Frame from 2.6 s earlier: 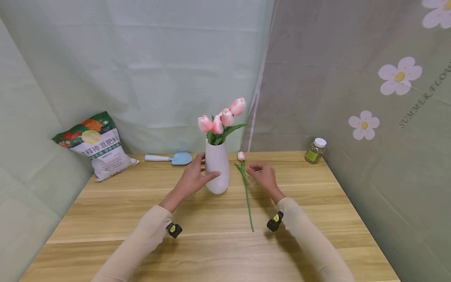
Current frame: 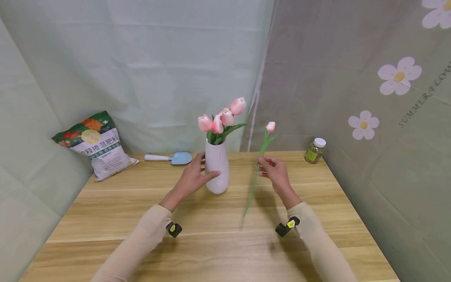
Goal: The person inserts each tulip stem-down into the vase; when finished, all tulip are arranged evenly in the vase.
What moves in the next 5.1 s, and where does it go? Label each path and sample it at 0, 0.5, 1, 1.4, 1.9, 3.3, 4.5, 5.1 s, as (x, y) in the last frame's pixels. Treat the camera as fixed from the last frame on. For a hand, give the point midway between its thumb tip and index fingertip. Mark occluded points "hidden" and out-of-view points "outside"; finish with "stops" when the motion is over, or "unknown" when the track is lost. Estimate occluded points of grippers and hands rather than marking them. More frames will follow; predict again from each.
pink tulip with green stem: (259, 161) (266, 149) (276, 131) (286, 115) (294, 98) (276, 89) (256, 115) (248, 118)
right hand: (251, 160) (255, 151) (263, 137) (267, 122) (272, 104) (256, 96) (237, 121) (231, 125)

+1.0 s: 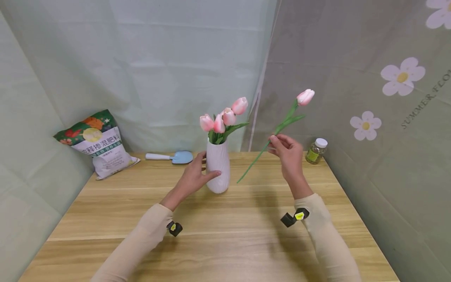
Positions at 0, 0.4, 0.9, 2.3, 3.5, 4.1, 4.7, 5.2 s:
pink tulip with green stem: (278, 131) (288, 115) (296, 98) (278, 88) (258, 114) (250, 118) (239, 123) (231, 129)
right hand: (265, 137) (269, 122) (274, 104) (258, 96) (239, 121) (232, 125) (225, 131) (219, 138)

